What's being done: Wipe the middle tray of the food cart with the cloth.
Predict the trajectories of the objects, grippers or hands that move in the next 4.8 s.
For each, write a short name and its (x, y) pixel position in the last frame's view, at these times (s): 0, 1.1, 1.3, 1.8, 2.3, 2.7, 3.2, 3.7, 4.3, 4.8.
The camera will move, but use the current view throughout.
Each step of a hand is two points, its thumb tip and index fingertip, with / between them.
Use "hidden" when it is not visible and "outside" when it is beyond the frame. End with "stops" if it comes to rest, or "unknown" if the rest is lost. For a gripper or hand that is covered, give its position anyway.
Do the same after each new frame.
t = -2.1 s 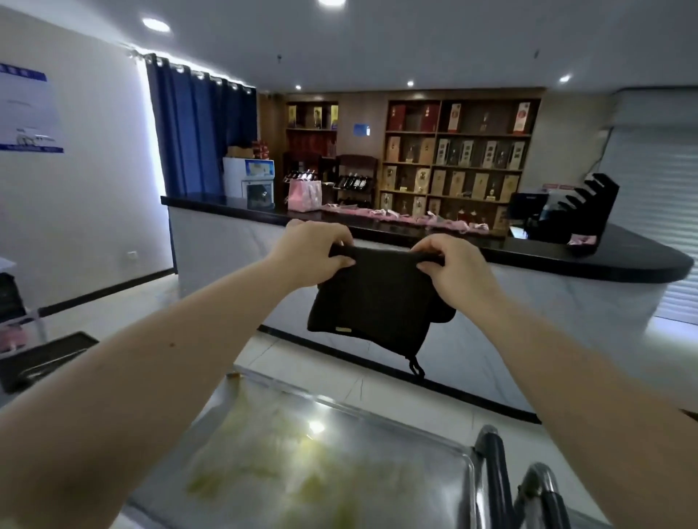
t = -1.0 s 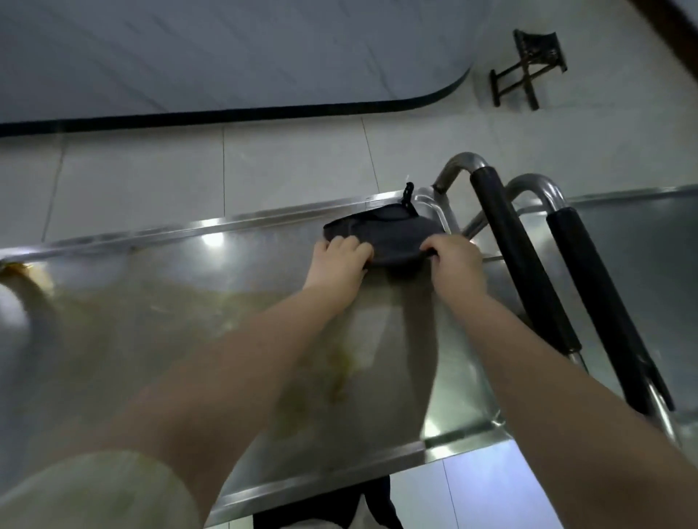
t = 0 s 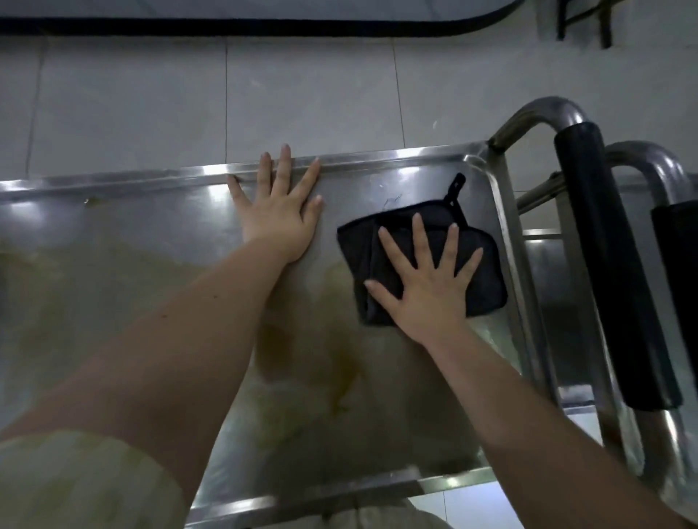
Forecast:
dark gray cleaning cloth: (422, 262) (413, 305) (378, 195) (384, 267) (390, 347) (391, 339) (463, 348) (513, 381) (528, 385) (458, 228)
left hand: (316, 192)/(311, 157) (290, 214)/(288, 176) (291, 211)/(290, 174) (292, 208)/(289, 172) (297, 207)/(293, 172) (289, 339)/(282, 297) (302, 342)/(298, 301) (302, 344)/(300, 302) (305, 346)/(302, 302) (307, 348)/(306, 308)
right hand: (368, 279)/(387, 228) (364, 321)/(377, 272) (327, 202)/(348, 160) (334, 267)/(354, 224) (337, 370)/(356, 316) (339, 358)/(358, 305) (405, 345)/(438, 300) (463, 384)/(485, 335) (480, 402)/(496, 348) (404, 238)/(422, 195)

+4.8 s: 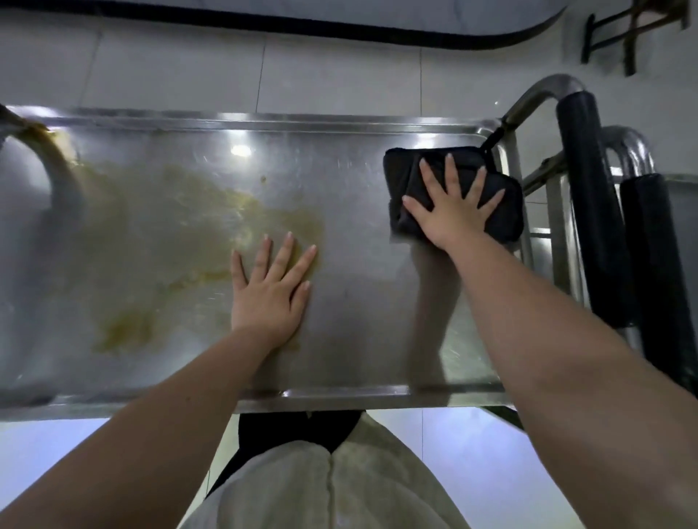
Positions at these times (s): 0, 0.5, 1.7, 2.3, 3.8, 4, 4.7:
dark gray cleaning cloth: (453, 194) (399, 323) (470, 241) (416, 342) (426, 172) (422, 172) (392, 200)
left hand: (306, 281)/(310, 248) (303, 282)/(309, 247) (307, 280)/(311, 245) (305, 282)/(309, 248) (235, 236)/(236, 199) (163, 210)/(162, 176) (168, 211)/(168, 177)
right hand: (403, 198)/(424, 163) (351, 337)/(365, 293) (426, 251)/(445, 212) (368, 372)/(381, 321) (384, 162)/(415, 142) (379, 159)/(413, 139) (352, 184)/(391, 168)

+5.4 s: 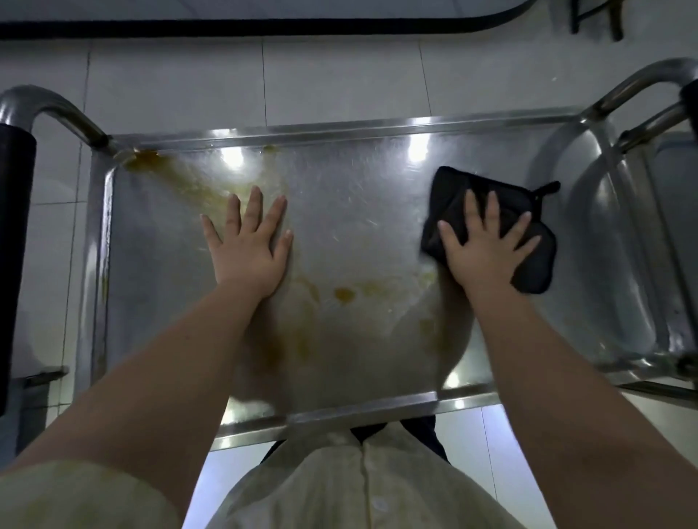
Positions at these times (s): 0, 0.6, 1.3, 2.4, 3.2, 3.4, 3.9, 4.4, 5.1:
dark gray cleaning cloth: (489, 228) (495, 263) (486, 294) (370, 236) (385, 226) (391, 185) (429, 276) (458, 297) (479, 213)
right hand: (441, 222)/(471, 193) (453, 259)/(482, 230) (440, 282)/(473, 257) (323, 246)/(342, 207) (339, 238)/(357, 196) (345, 203)/(361, 166) (386, 293)/(399, 249) (415, 317)/(427, 272) (440, 224)/(457, 186)

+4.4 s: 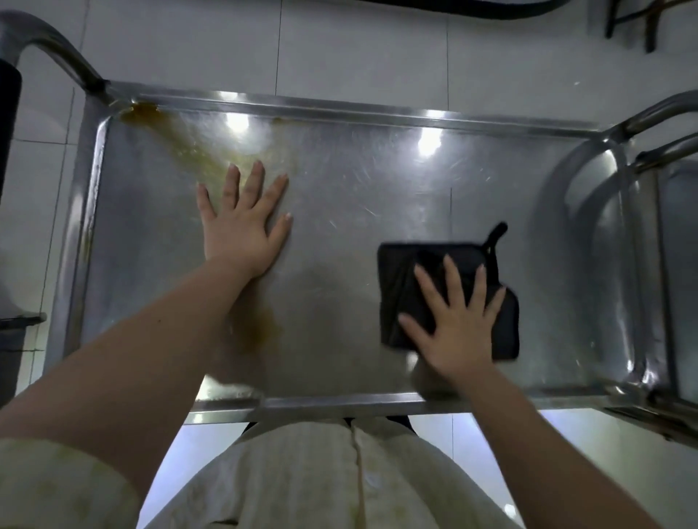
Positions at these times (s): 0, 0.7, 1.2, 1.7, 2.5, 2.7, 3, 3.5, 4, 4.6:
dark gray cleaning cloth: (447, 300) (482, 217) (377, 331) (321, 324) (210, 299) (256, 289) (211, 300) (159, 338) (180, 355) (259, 356)
left hand: (286, 211)/(279, 173) (284, 210)/(277, 173) (283, 210)/(277, 173) (356, 315)/(349, 270) (270, 296)/(244, 252) (317, 289)/(289, 242) (267, 303)/(240, 256) (222, 338)/(193, 289) (239, 361)/(205, 307) (321, 366)/(284, 307)
right hand: (402, 314)/(420, 270) (441, 223)/(464, 187) (326, 349)/(346, 299) (398, 292)/(405, 258) (359, 300)/(369, 260) (360, 299)/(367, 262) (359, 300)/(366, 261) (349, 326)/(359, 284) (352, 318)/(362, 277) (351, 316)/(361, 274)

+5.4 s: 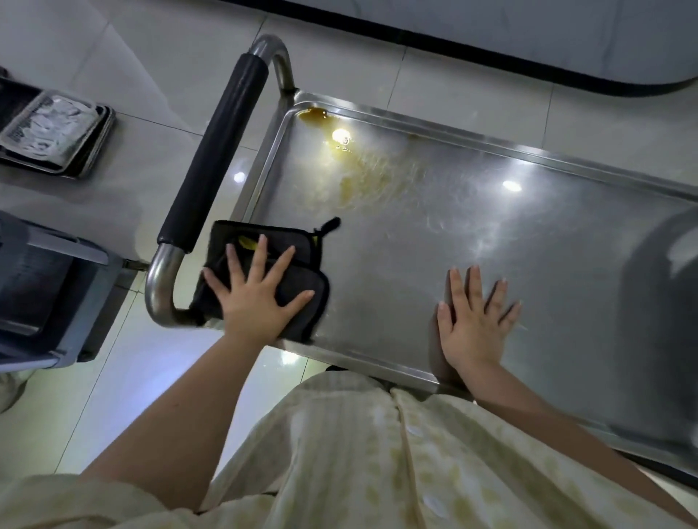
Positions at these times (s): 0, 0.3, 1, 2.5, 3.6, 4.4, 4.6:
dark gray cleaning cloth: (262, 278) (258, 279) (389, 202) (340, 156) (321, 120) (350, 123) (321, 120)
left hand: (310, 290)/(289, 249) (305, 289)/(286, 249) (436, 217)/(419, 180) (377, 168)/(361, 134) (361, 134)/(345, 101) (387, 137)/(370, 102) (359, 131)/(339, 99)
right hand: (443, 302)/(456, 271) (444, 259)/(462, 231) (446, 253)/(463, 225) (467, 188)/(487, 167) stops

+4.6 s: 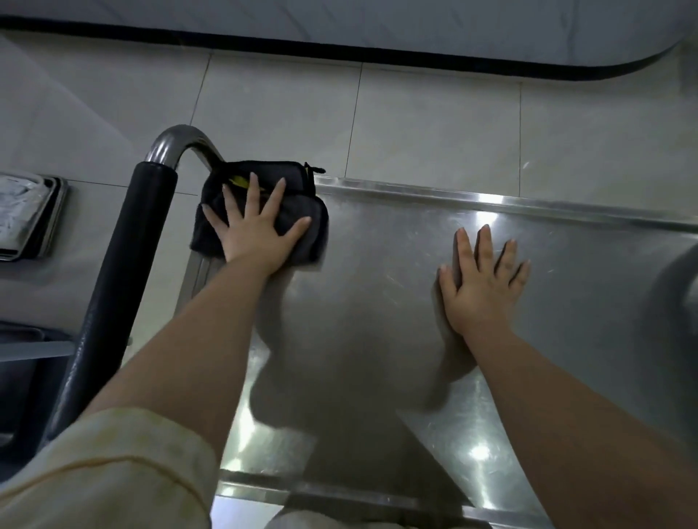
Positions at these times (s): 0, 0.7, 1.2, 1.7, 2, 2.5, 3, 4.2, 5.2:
dark gray cleaning cloth: (261, 212) (244, 249) (378, 301) (405, 234) (384, 348) (370, 433) (226, 418) (330, 310) (388, 406)
left hand: (306, 218)/(279, 180) (288, 257)/(265, 218) (428, 317)/(401, 268) (459, 248)/(432, 209) (435, 379)/(411, 325) (424, 466)/(395, 403) (271, 444)/(246, 385) (371, 343)/(355, 289) (369, 482)/(369, 448)
right hand: (446, 265)/(466, 232) (455, 264)/(469, 232) (464, 310)/(473, 274) (468, 327)/(477, 292) (466, 330)/(475, 292) (456, 390)/(464, 347) (454, 401)/(460, 357) (461, 388)/(468, 346) (438, 467)/(439, 437)

